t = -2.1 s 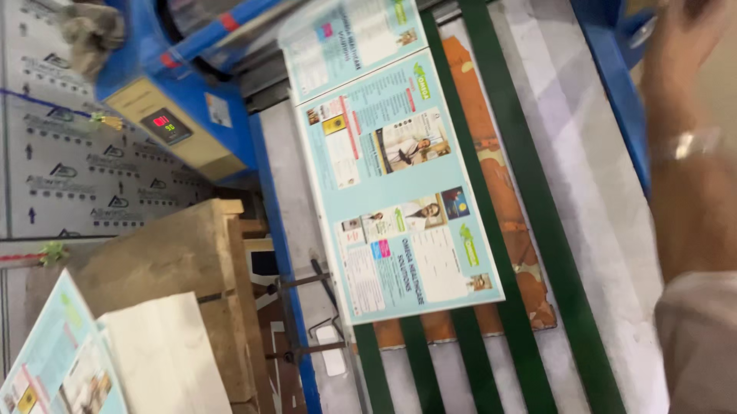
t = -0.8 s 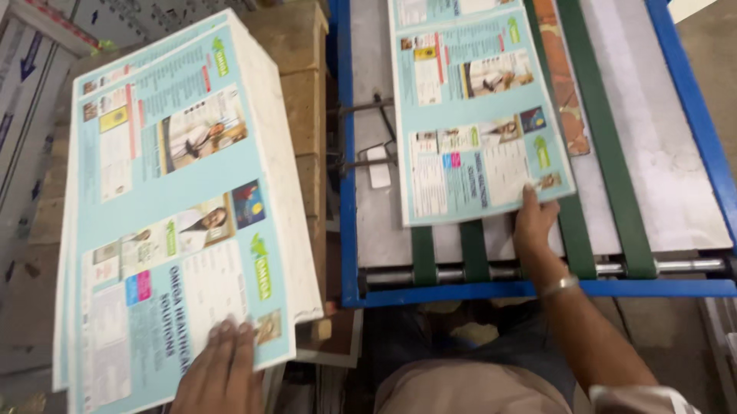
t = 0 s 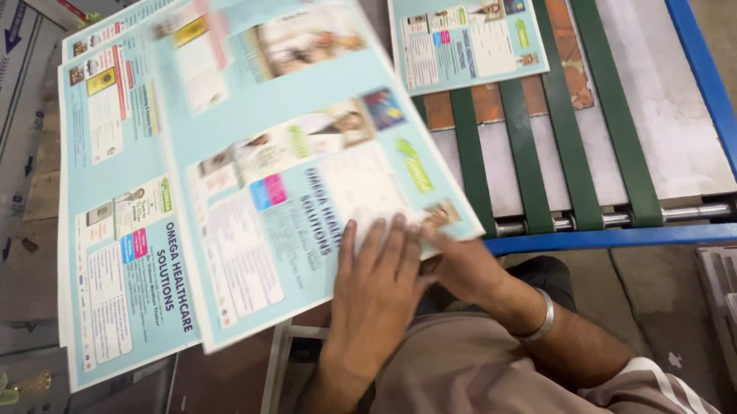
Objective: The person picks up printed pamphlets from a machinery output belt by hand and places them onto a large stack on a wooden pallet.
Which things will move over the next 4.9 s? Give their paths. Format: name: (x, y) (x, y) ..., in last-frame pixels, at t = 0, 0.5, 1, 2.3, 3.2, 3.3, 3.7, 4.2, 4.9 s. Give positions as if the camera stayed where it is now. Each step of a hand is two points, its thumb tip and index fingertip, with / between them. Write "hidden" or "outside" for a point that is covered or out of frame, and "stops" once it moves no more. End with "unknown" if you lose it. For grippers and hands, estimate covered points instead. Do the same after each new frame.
light blue printed pamphlet: (305, 127) (499, 130) (482, 79) hidden hidden hidden hidden hidden hidden
light blue printed pamphlet: (121, 195) (177, 176) (166, 186) (494, 144) (473, 75) (473, 75) hidden hidden hidden
light blue printed pamphlet: hidden hidden hidden (202, 185) (279, 159) (302, 140) (490, 124) (495, 134) (481, 83)
light blue printed pamphlet: hidden hidden hidden hidden (119, 212) (119, 212) (172, 179) (197, 187) (287, 176)
left hand: (424, 282)/(409, 234) (276, 295)/(270, 266) (236, 317)/(235, 270) (301, 312)/(291, 274) (404, 286)/(393, 249) (433, 305)/(412, 257) (280, 303)/(277, 273) (288, 314)/(280, 278) (414, 291)/(403, 242)
right hand: (419, 245)/(410, 218) (569, 213)/(585, 197) (540, 145)/(545, 137) (566, 232)/(580, 222) (440, 278)/(409, 247) (445, 239)/(434, 220) (575, 200)/(589, 200) (573, 204)/(583, 196) (448, 291)/(417, 263)

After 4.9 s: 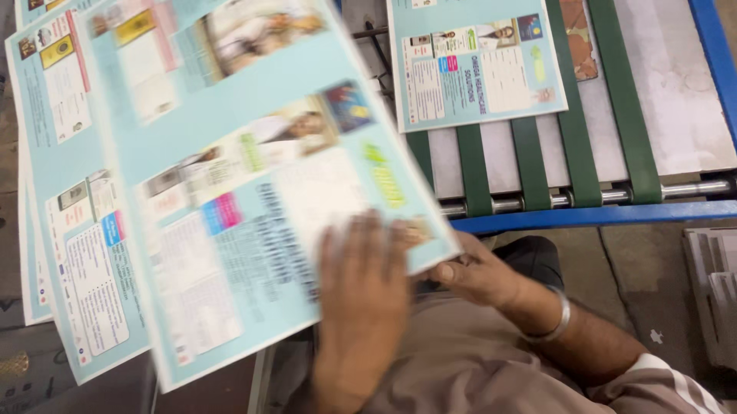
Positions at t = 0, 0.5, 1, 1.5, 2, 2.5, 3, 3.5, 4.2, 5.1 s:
light blue printed pamphlet: (253, 138) (476, 83) (501, 116) (468, 51) (468, 51) hidden hidden hidden hidden hidden
light blue printed pamphlet: (75, 184) (147, 144) (157, 135) (135, 148) (366, 100) (487, 134) (479, 89) (463, 60) hidden hidden
light blue printed pamphlet: hidden hidden hidden hidden (95, 148) (101, 117) (116, 138) (252, 142) (482, 137) (464, 48)
light blue printed pamphlet: hidden hidden hidden hidden hidden hidden hidden (63, 165) (110, 145) (119, 151)
left hand: (403, 268)/(391, 217) (263, 265)/(258, 232) (262, 254)/(262, 228) (239, 281)/(237, 234) (340, 254)/(282, 198) (216, 216)/(197, 201) (249, 284)/(237, 244) (389, 285)/(383, 240) (239, 272)/(230, 248) (193, 304)/(183, 261)
right hand: (440, 268)/(408, 240) (575, 172)/(584, 156) (581, 207)/(593, 194) (493, 187)/(481, 181) (508, 166)/(506, 149) (579, 228)/(583, 216) (545, 176)/(544, 171) (432, 277)/(407, 240) (574, 231)/(582, 227) (518, 173)/(508, 172)

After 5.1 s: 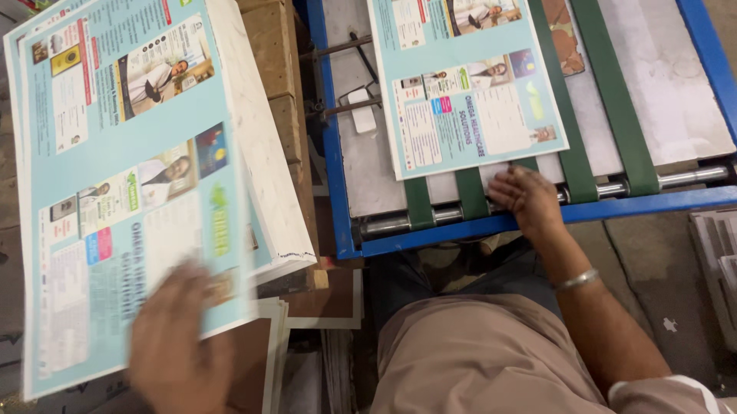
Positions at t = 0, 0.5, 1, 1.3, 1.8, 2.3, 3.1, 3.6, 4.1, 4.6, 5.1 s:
light blue printed pamphlet: (136, 167) (278, 151) (484, 131) (476, 128) (474, 61) (474, 61) hidden hidden hidden hidden hidden
light blue printed pamphlet: hidden (73, 185) (128, 154) (142, 163) (122, 172) (341, 113) (478, 121) (473, 60) (473, 60) hidden hidden
light blue printed pamphlet: hidden hidden hidden hidden (232, 216) (232, 216) (139, 153) (126, 169) (369, 89) (489, 147) (472, 97)
light blue printed pamphlet: hidden hidden hidden hidden hidden hidden hidden (242, 223) (242, 223) (128, 153) (135, 157)
left hand: (212, 317)/(200, 274) (422, 309)/(388, 256) (261, 290)/(225, 254) (243, 276)/(231, 263) (173, 303)/(165, 274) (385, 299)/(343, 255) (263, 289)/(246, 256) (195, 290)/(181, 253) (349, 291)/(298, 248) (244, 282)/(235, 259) (257, 295)/(239, 263)
right hand: (517, 170)/(508, 170) (430, 234)/(419, 218) (575, 214)/(580, 204) (569, 203)/(573, 197) (506, 184)/(496, 181) (474, 198)/(475, 183) (558, 202)/(567, 190) (487, 201)/(472, 195) (496, 188)/(499, 173) (570, 242)/(578, 226) (539, 175)/(534, 171)

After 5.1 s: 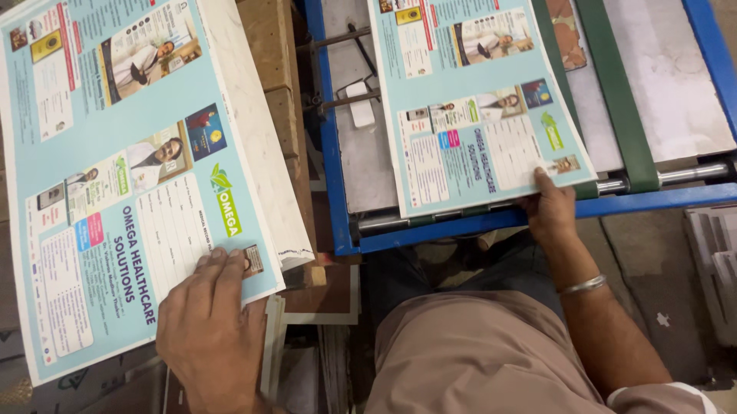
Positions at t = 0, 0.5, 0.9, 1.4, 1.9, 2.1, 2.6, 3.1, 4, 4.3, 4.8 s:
light blue printed pamphlet: (474, 90) (491, 31) (491, 31) hidden hidden hidden hidden hidden hidden hidden hidden
light blue printed pamphlet: (127, 144) (250, 134) (410, 80) (478, 134) (471, 54) (471, 54) (471, 54) hidden hidden hidden hidden
light blue printed pamphlet: hidden (60, 172) (123, 136) (131, 141) (121, 150) (137, 151) (402, 77) (490, 143) (472, 34) (472, 34) hidden
light blue printed pamphlet: hidden hidden hidden hidden hidden hidden (126, 141) (136, 139) (182, 155) (305, 100) (491, 123)
light blue printed pamphlet: hidden hidden hidden hidden hidden hidden hidden hidden hidden (88, 161) (126, 143)
left hand: (253, 287)/(235, 255) (378, 272)/(373, 229) (300, 269)/(256, 232) (266, 266)/(261, 253) (210, 286)/(205, 251) (226, 280)/(215, 249) (317, 275)/(278, 233) (269, 273)/(264, 253) (294, 277)/(280, 246) (393, 305)/(360, 256) (246, 280)/(242, 254)
right hand: (540, 170)/(535, 166) (446, 249)/(421, 221) (535, 169)/(533, 159) (581, 233)/(587, 218) (530, 177)/(520, 175) (488, 198)/(472, 189) (521, 172)/(526, 157) (571, 241)/(580, 229) (461, 219)/(436, 199) (466, 189)/(463, 193) (583, 217)/(592, 206)

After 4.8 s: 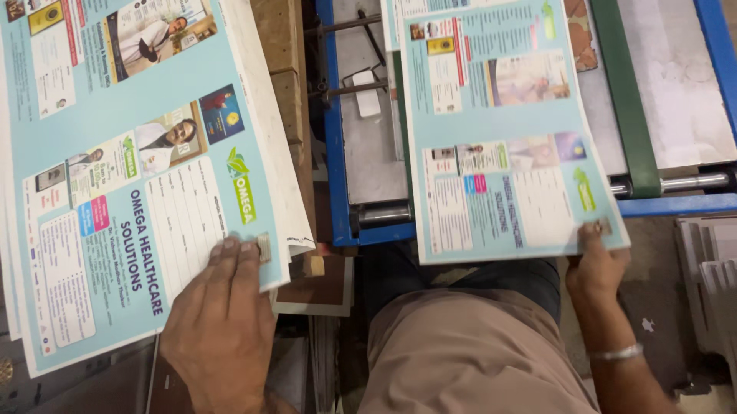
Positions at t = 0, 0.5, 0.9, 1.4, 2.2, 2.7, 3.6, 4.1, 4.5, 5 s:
light blue printed pamphlet: (507, 127) (493, 99) (517, 42) (517, 42) hidden hidden hidden hidden hidden hidden
light blue printed pamphlet: (132, 124) (147, 128) (146, 147) (385, 79) (493, 113) (487, 49) hidden hidden hidden hidden
light blue printed pamphlet: hidden hidden hidden (136, 123) (151, 127) (167, 131) (512, 129) (499, 88) (555, 19) (555, 19)
light blue printed pamphlet: hidden hidden hidden hidden hidden hidden (145, 120) (149, 117) (120, 116) (402, 69)
left hand: (249, 273)/(247, 247) (263, 289)/(253, 253) (200, 268)/(207, 234) (331, 284)/(293, 240) (273, 287)/(265, 251) (252, 281)/(244, 239) (255, 273)/(249, 246) (261, 286)/(251, 252) (185, 290)/(168, 248) (338, 288)/(306, 245)
right hand: (588, 227)/(597, 216) (565, 186)/(572, 189) (493, 202)/(477, 191) (524, 181)/(524, 175) (576, 198)/(589, 194) (487, 205)/(467, 193) (603, 237)/(605, 229) (559, 181)/(559, 179) (497, 198)/(480, 189) (524, 184)/(526, 168)

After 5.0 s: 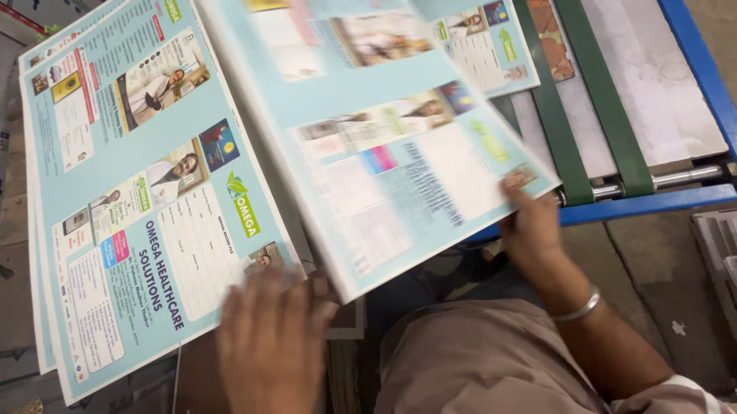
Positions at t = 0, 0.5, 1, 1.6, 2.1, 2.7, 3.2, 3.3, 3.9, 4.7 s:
light blue printed pamphlet: (374, 94) (481, 157) (458, 90) (442, 42) hidden hidden hidden hidden hidden hidden
light blue printed pamphlet: (150, 167) (142, 164) (141, 172) (277, 119) (484, 118) (462, 101) (441, 46) (441, 46) hidden hidden
light blue printed pamphlet: hidden hidden hidden (87, 190) (139, 161) (142, 169) (215, 160) (276, 124) (485, 121) (456, 76)
light blue printed pamphlet: hidden hidden hidden hidden hidden hidden (64, 194) (64, 194) (118, 160) (125, 160)
left hand: (332, 304)/(297, 266) (257, 293)/(250, 269) (266, 305)/(252, 267) (416, 290)/(397, 242) (261, 288)/(257, 261) (265, 305)/(257, 272) (335, 278)/(320, 239) (403, 282)/(385, 238) (260, 289)/(252, 263) (210, 321)/(203, 281)
right hand: (505, 186)/(505, 171) (568, 246)/(574, 236) (524, 170)/(524, 168) (444, 235)/(427, 213) (577, 203)/(589, 198) (545, 173)/(545, 168) (452, 239)/(422, 220) (438, 252)/(409, 232) (576, 208)/(583, 196) (505, 187)/(494, 185)

